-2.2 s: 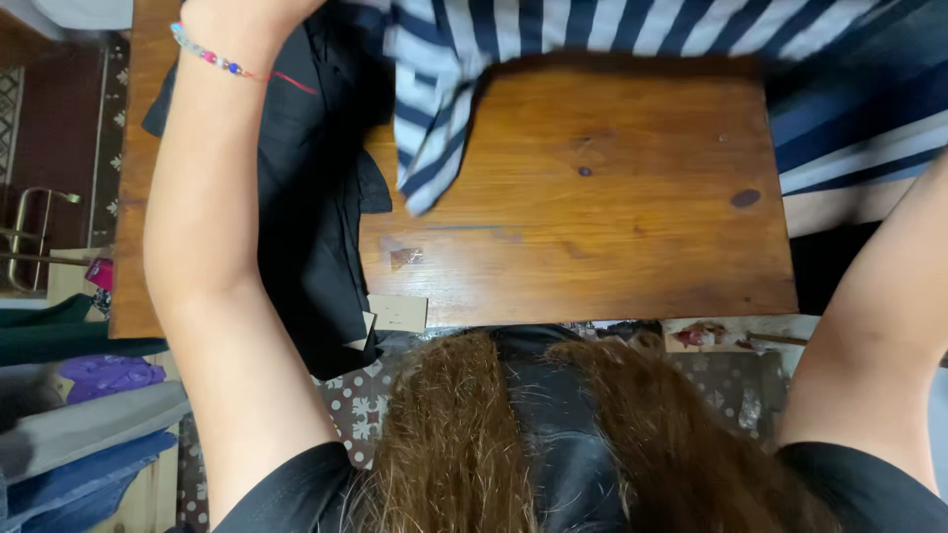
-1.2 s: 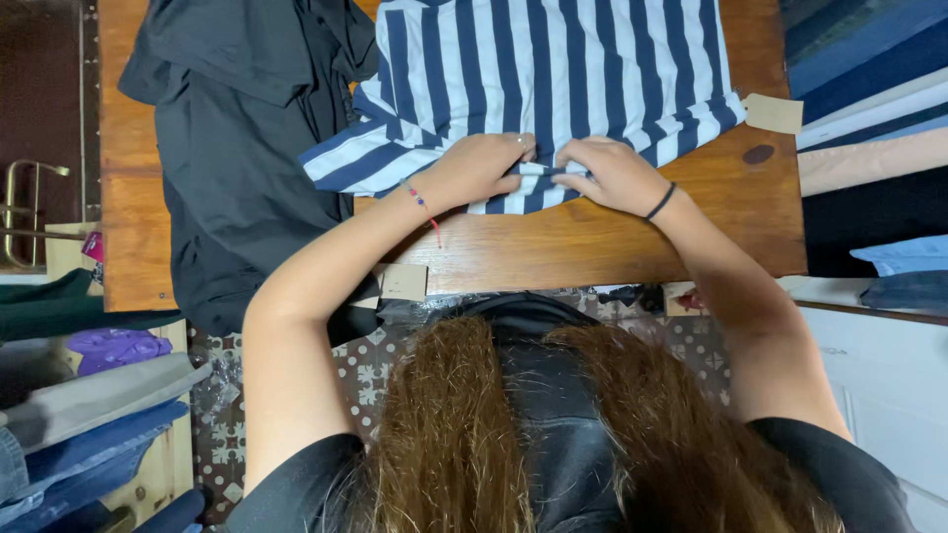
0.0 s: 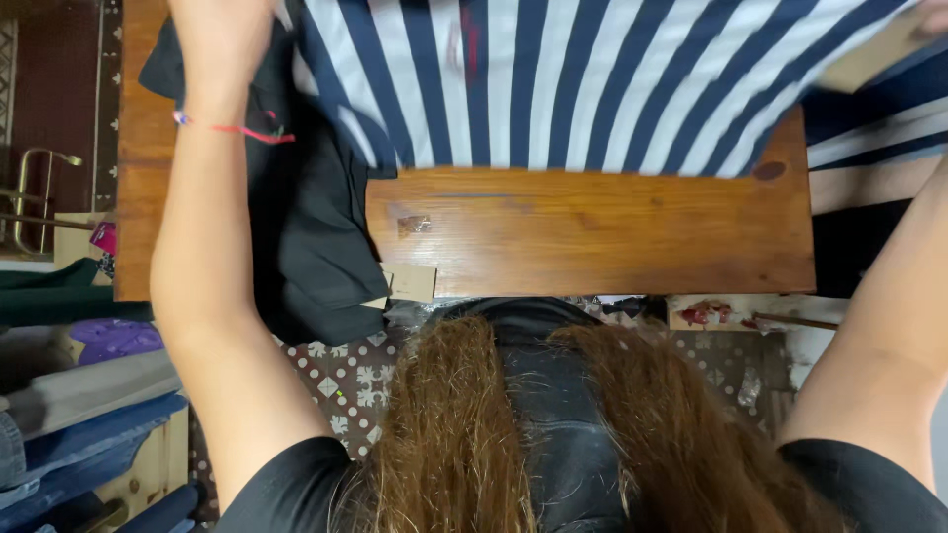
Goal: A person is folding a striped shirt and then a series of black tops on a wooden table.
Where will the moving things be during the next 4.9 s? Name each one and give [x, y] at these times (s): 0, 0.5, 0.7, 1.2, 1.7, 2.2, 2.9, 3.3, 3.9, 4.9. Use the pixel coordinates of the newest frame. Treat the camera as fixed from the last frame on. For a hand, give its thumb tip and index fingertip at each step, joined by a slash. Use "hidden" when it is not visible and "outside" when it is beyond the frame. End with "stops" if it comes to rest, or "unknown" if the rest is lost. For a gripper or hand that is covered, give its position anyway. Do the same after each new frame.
navy and white striped shirt: [553, 162] [555, 148] [541, 170] [554, 145] [551, 141] [525, 148] [555, 150] [573, 152] [572, 158] [574, 150]

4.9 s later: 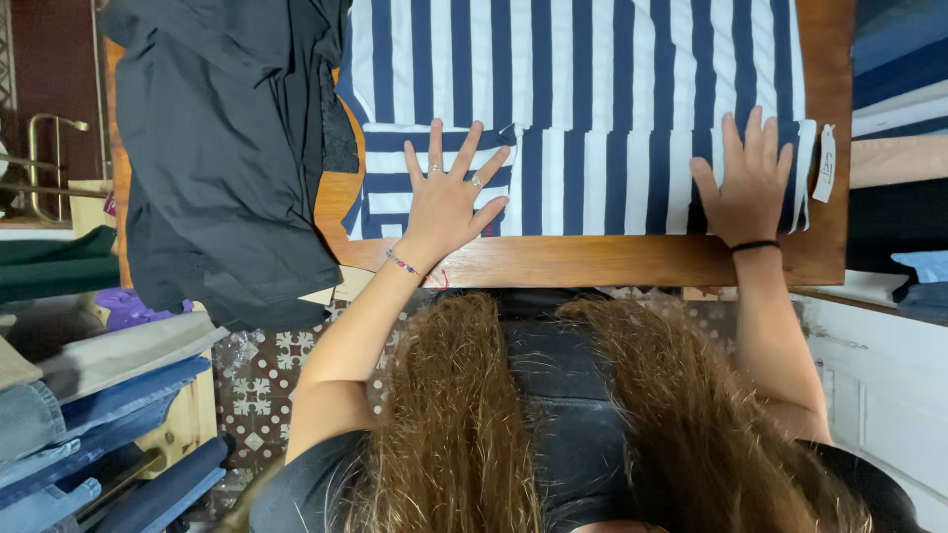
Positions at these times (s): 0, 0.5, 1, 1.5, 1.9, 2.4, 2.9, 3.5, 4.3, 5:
navy and white striped shirt: [578, 111] [567, 104] [573, 93] [585, 115] [587, 142] [584, 141] [582, 146] [566, 151] [568, 154] [521, 157]
left hand: [511, 208]/[511, 156] outside outside unknown
right hand: [695, 167]/[726, 122] outside outside outside/[856, 10] [682, 110]/[667, 109] [498, 193]/[496, 190] [508, 211]/[490, 215] [510, 143]/[508, 110] [742, 113]/[767, 104] [671, 149]/[693, 125]

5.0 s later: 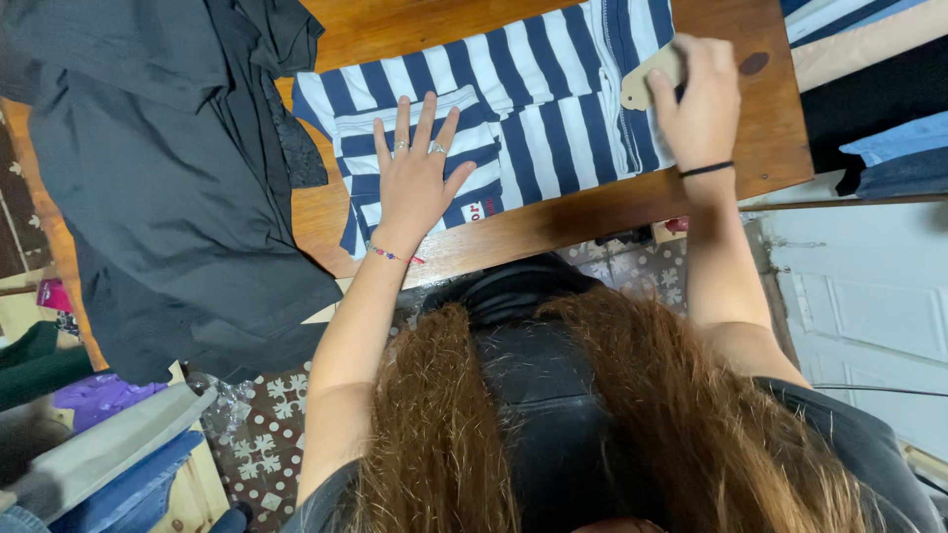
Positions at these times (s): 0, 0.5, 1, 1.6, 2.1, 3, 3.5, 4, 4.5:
navy and white striped shirt: [501, 121] [504, 120] [505, 120] [497, 116] [483, 127] [415, 152] [414, 141] [453, 98] [461, 124]
left hand: [478, 168]/[458, 115] [480, 165]/[459, 112] [481, 164]/[461, 112] [480, 165]/[459, 113] [505, 132]/[501, 94] [366, 156]/[301, 120] [355, 121]/[327, 75] [427, 112]/[433, 87] [370, 97]/[419, 87]
right hand: [648, 77]/[663, 48] [602, 134]/[592, 104] [574, 124]/[567, 93] [613, 71]/[680, 15] [596, 79]/[633, 25] [523, 154]/[524, 103] [482, 133]/[477, 112] [486, 55]/[473, 24] [512, 230]/[511, 225]

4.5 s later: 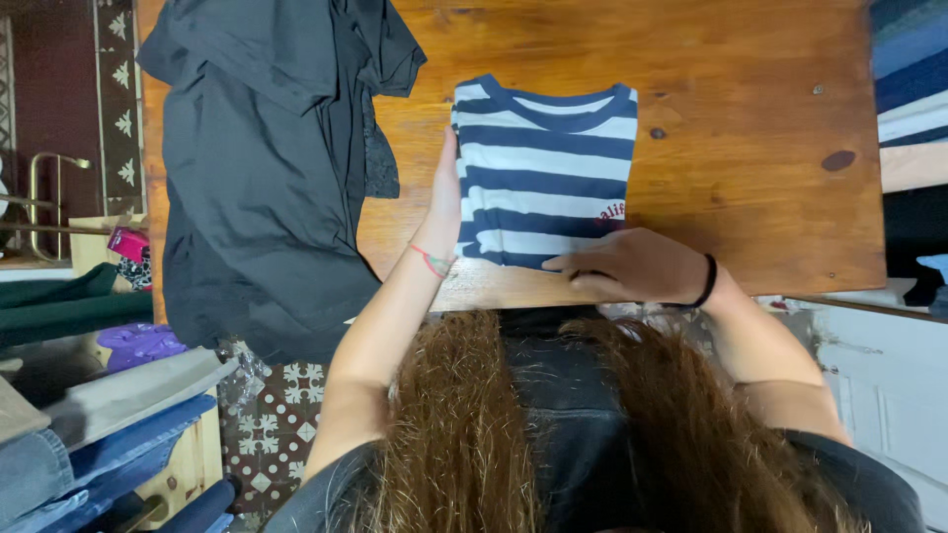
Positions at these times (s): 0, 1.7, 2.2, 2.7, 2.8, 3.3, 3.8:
navy and white striped shirt: [544, 175] [735, 32] [735, 32] [735, 32] [735, 32] [735, 32] [751, 27]
black top with rhinestones: [274, 52] hidden [439, 129] [496, 116] [491, 157] [505, 258] [520, 244]
right hand: [570, 280]/[569, 275] [587, 72]/[578, 46] [572, 125]/[567, 59] [750, 224]/[740, 208] [738, 267]/[720, 238] [681, 120]/[690, 78] [688, 25]/[685, 2]

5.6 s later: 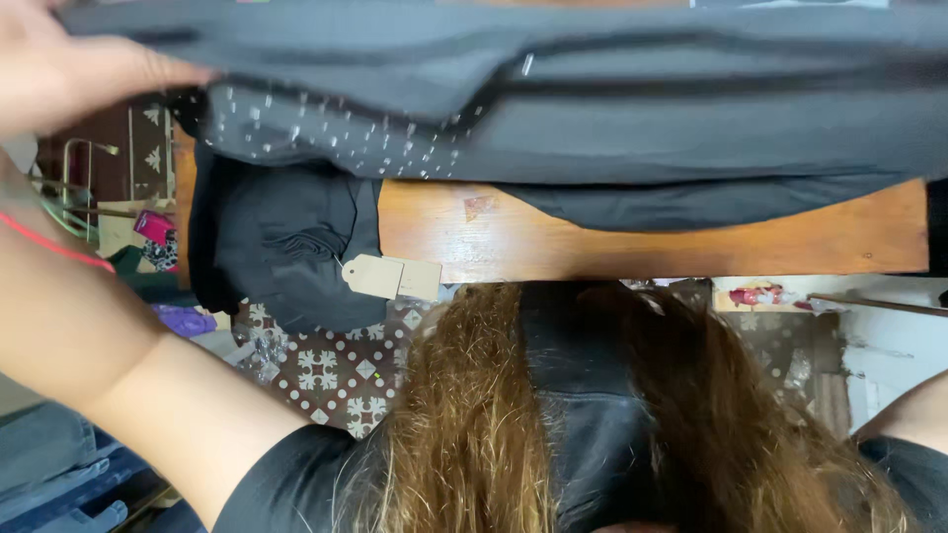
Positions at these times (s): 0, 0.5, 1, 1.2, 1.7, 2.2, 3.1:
black top with rhinestones: [563, 111] [593, 144] [615, 168] [615, 163] [623, 139] [619, 142] [619, 147]

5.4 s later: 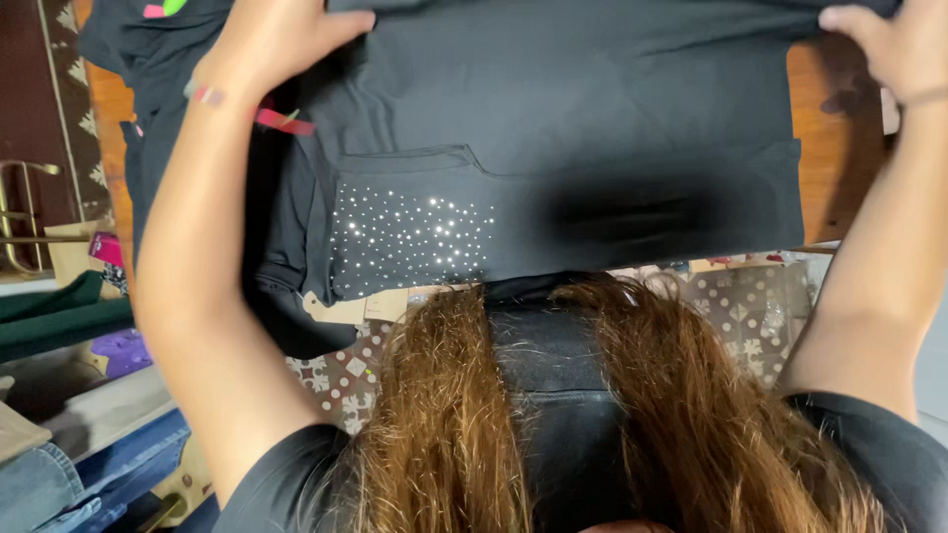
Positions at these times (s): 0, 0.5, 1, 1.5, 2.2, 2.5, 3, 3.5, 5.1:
black top with rhinestones: [563, 141] [542, 188] [539, 174] [503, 168] [578, 165] [563, 161] [573, 157] [507, 173] outside
left hand: [357, 34]/[328, 31] [467, 239]/[460, 195] [496, 203]/[491, 151] [500, 200]/[495, 146] [515, 239]/[505, 183] [516, 234]/[507, 182] [536, 221]/[529, 172] [507, 188]/[490, 145] [487, 182]/[489, 160]

